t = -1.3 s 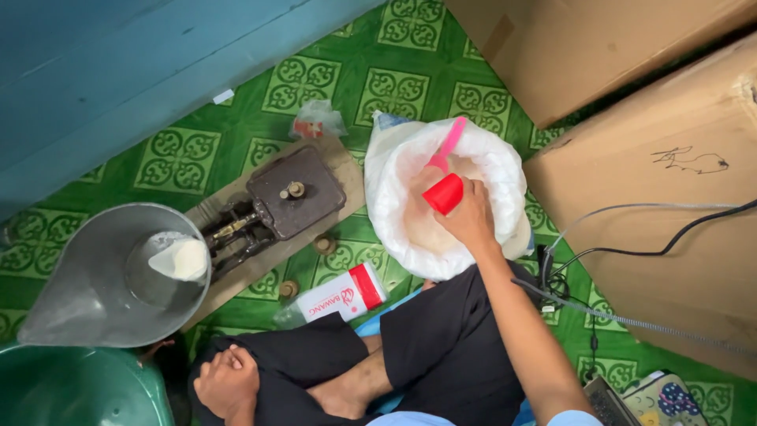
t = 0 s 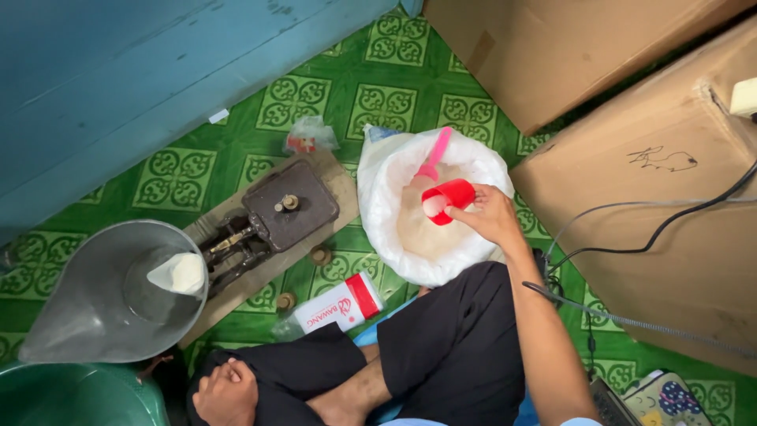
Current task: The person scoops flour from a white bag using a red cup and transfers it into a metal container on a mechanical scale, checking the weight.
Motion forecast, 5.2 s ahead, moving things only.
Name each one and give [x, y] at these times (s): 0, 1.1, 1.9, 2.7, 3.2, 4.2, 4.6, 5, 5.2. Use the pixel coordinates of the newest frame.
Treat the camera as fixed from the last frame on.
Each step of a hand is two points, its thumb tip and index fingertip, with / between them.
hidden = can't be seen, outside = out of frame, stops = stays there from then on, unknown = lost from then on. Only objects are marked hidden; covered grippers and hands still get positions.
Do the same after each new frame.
red plastic cup: [447, 200] [404, 212] [185, 264] [137, 277] [132, 281] [192, 254] [349, 226] [436, 228] [431, 234]
right hand: [447, 212]/[462, 188] [407, 225]/[424, 192] [186, 287]/[201, 224] [164, 310]/[136, 245] [165, 310]/[126, 250] [193, 279]/[210, 218] [348, 246]/[369, 204] [431, 251]/[454, 211] [426, 256]/[450, 216]

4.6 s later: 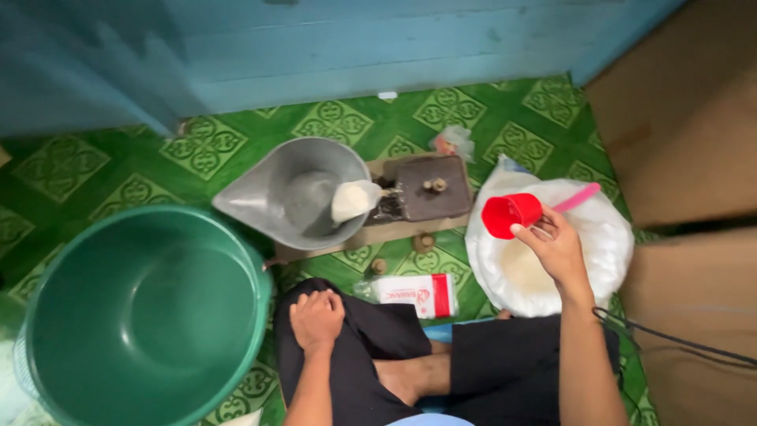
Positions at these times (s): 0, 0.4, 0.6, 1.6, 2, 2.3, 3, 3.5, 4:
red plastic cup: [511, 214] [558, 256] [547, 260] [537, 256] [534, 253] [531, 254] [573, 248] [588, 244] [537, 214]
right hand: [509, 228]/[533, 205] [543, 274]/[583, 248] [534, 277]/[572, 252] [523, 272]/[560, 250] [521, 268]/[557, 247] [520, 265]/[542, 253] [577, 254]/[588, 248] [594, 250]/[605, 245] [545, 222]/[553, 207]

